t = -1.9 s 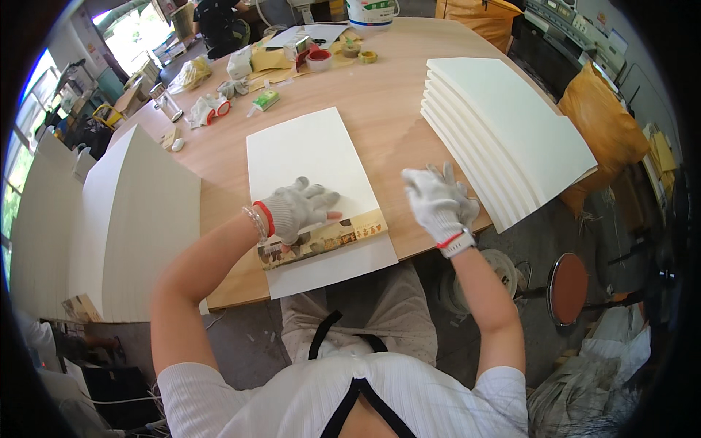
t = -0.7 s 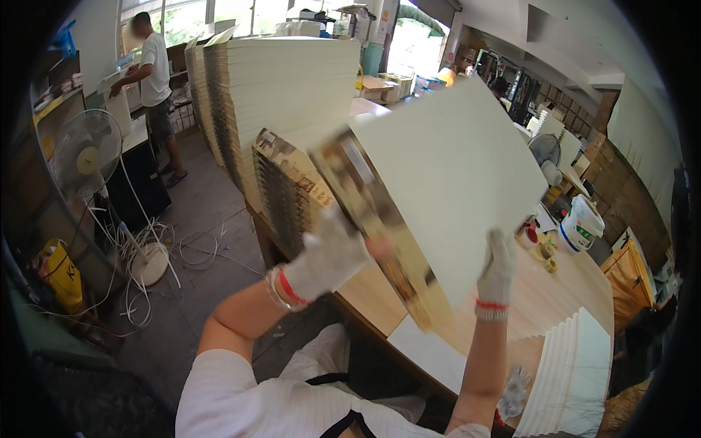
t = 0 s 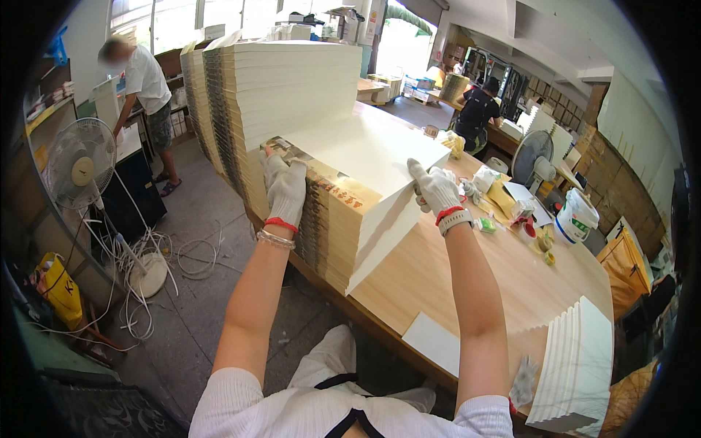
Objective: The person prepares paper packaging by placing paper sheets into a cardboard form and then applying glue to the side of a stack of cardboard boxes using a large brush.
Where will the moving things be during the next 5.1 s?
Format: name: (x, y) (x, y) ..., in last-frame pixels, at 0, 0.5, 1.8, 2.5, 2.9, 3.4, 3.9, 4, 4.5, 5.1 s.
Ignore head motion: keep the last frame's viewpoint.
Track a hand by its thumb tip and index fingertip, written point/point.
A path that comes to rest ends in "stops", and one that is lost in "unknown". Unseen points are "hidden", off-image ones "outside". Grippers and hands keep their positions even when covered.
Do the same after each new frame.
white paper pad with printed flap: (361, 151) (364, 156) (357, 161) (357, 166) (356, 165) (372, 160) stops
left hand: (297, 158)/(265, 148) (342, 217)/(323, 178) (347, 251)/(319, 199) (271, 163)/(260, 147) (251, 150)/(257, 143) (339, 214)/(302, 166) (395, 327)/(393, 301) (394, 357)/(394, 340) (388, 413)/(383, 408) outside
right hand: (410, 164)/(424, 185) (445, 164)/(455, 156) (443, 149)/(439, 149) (453, 152)/(449, 149) (448, 149)/(444, 148) (446, 148)/(440, 148) (445, 149)/(444, 148) (459, 160)/(457, 157) outside/(454, 436) outside

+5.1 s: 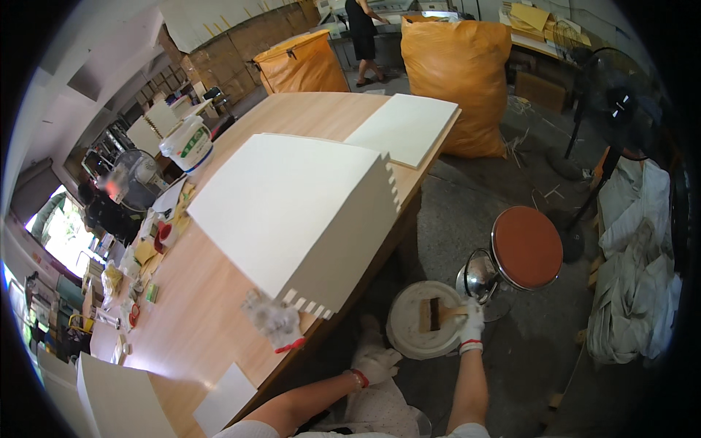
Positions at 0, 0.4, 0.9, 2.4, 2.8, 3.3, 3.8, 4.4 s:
wide wooden glue brush: (440, 314) (497, 328) (428, 314) (491, 351) (444, 288) (412, 245) (392, 252) (366, 288)
round white bucket lid: (425, 319) (429, 314) (399, 278) (423, 306) (446, 316) stops
left hand: (395, 368)/(400, 356) (420, 351)/(427, 340) (386, 329)/(383, 323) (425, 356)/(427, 350) (417, 371)/(424, 351) (282, 346)/(285, 328) (220, 267)/(227, 246) (278, 219)/(288, 203)
right hand: (463, 304)/(462, 305) (514, 340)/(510, 333) (425, 316)/(427, 313) (509, 341)/(501, 341) (472, 300)/(464, 285) (396, 288)/(398, 283) (386, 269)/(386, 262) (370, 316)/(367, 307)

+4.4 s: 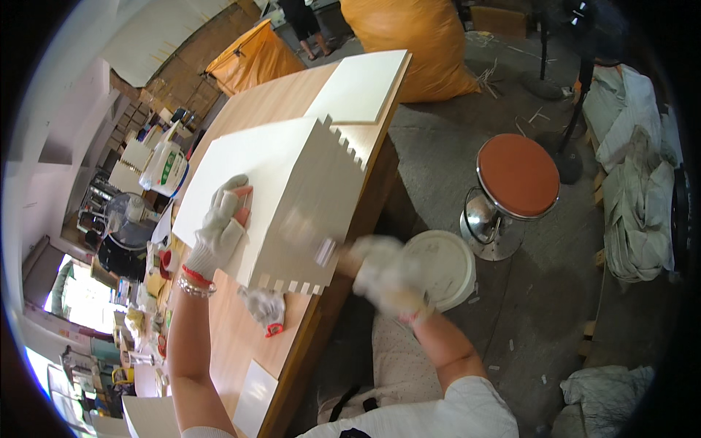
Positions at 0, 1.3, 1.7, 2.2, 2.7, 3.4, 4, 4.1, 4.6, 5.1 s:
wide wooden glue brush: (337, 256) (343, 256) (345, 302) (350, 234) (400, 140) (373, 213) (374, 244) (357, 227) (388, 105) (371, 169)
right hand: (357, 283)/(351, 274) (348, 307)/(345, 296) (359, 322)/(353, 313) (372, 245)/(371, 237) (410, 146)/(408, 139) (386, 218)/(388, 207) (383, 257)/(385, 249) (379, 233)/(381, 225) (393, 126)/(391, 121) (391, 177)/(391, 167)

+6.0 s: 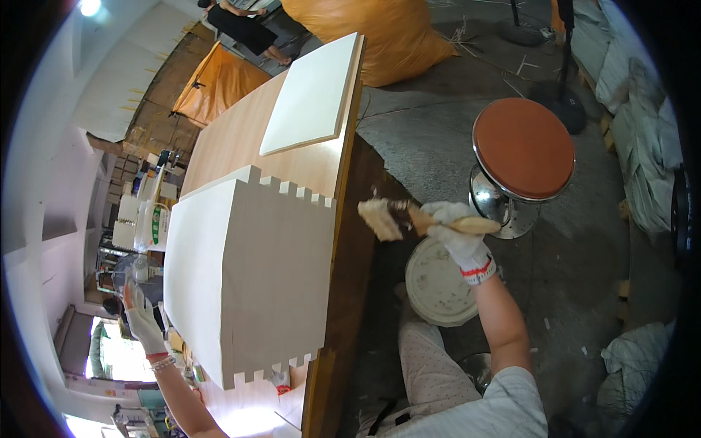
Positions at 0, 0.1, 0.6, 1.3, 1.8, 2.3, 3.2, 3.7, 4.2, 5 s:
wide wooden glue brush: (416, 220) (407, 236) (416, 249) (403, 200) (353, 265) (396, 201) (340, 227) (376, 186) (359, 306) (340, 392)
left hand: (125, 304)/(129, 289) (141, 314)/(148, 303) (186, 324)/(193, 315) (200, 315)/(195, 277) (196, 328)/(193, 280) (194, 326)/(189, 276) (197, 328)/(194, 281) (199, 323)/(194, 278) (203, 310)/(198, 271) (212, 304)/(205, 270)
right hand: (425, 233)/(431, 221) (424, 249)/(430, 235) (432, 262)/(440, 248) (402, 222)/(403, 211) (373, 262)/(371, 247) (406, 210)/(407, 203) (363, 207)/(366, 205) (386, 189)/(389, 176) (374, 307)/(374, 297) (362, 384)/(357, 384)

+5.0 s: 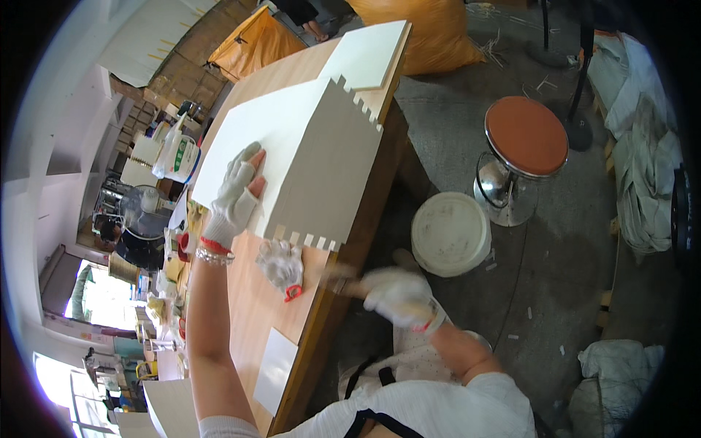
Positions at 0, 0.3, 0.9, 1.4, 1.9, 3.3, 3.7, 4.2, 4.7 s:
white paper pad with printed flap: (257, 142) (257, 142) (257, 142) (257, 142) (257, 142) (238, 328) (242, 329) stops
wide wooden glue brush: (356, 287) (352, 183) (316, 264) (444, 214) (458, 229) hidden hidden hidden hidden
left hand: (263, 177)/(262, 151) (268, 171)/(267, 145) (270, 177)/(268, 152) (232, 208)/(230, 200) (233, 210)/(248, 218) (246, 363)/(246, 353) (250, 365)/(253, 364) (274, 396)/(256, 390) (290, 402)/(266, 394)
right hand: (377, 282)/(373, 280) (362, 212)/(359, 205) (348, 283)/(342, 275) (445, 236)/(454, 221) (469, 228)/(470, 224) (269, 303)/(275, 299) (271, 304)/(273, 292) (267, 310)/(270, 299) (265, 311)/(269, 300)

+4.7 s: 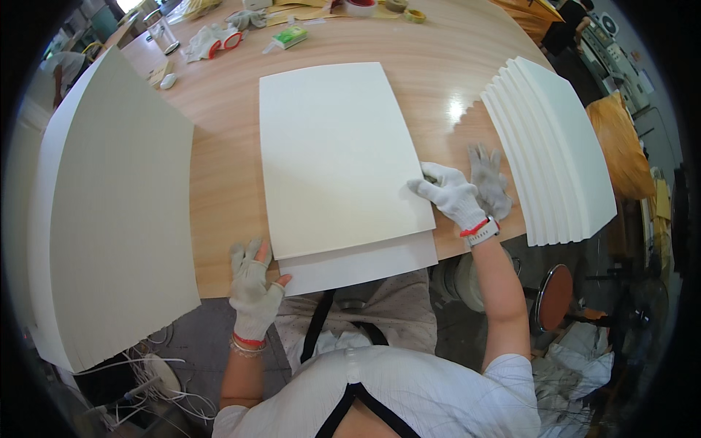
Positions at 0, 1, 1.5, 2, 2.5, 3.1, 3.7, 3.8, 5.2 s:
white paper pad with printed flap: (340, 159) (340, 159) (340, 159) (342, 153) (340, 149) (338, 149) (338, 149) (338, 149) (24, 195)
grey work glove with red cuff: (489, 183) (489, 183) (489, 183) (489, 183) (489, 183) (457, 201) (475, 209) (478, 205) (513, 287)
left hand: (283, 279)/(264, 244) (278, 279)/(263, 244) (291, 278)/(273, 235) (294, 265)/(301, 239) (288, 236)/(277, 228) (316, 217)/(386, 213) (309, 218)/(371, 213) (310, 217)/(372, 210) unknown
right hand: (410, 182)/(410, 171) (409, 176)/(410, 165) (415, 189)/(418, 182) (422, 226)/(412, 212) (400, 213)/(411, 203) (459, 201)/(462, 185) (450, 215)/(446, 202) (455, 205)/(453, 189) (94, 54)/(104, 62)

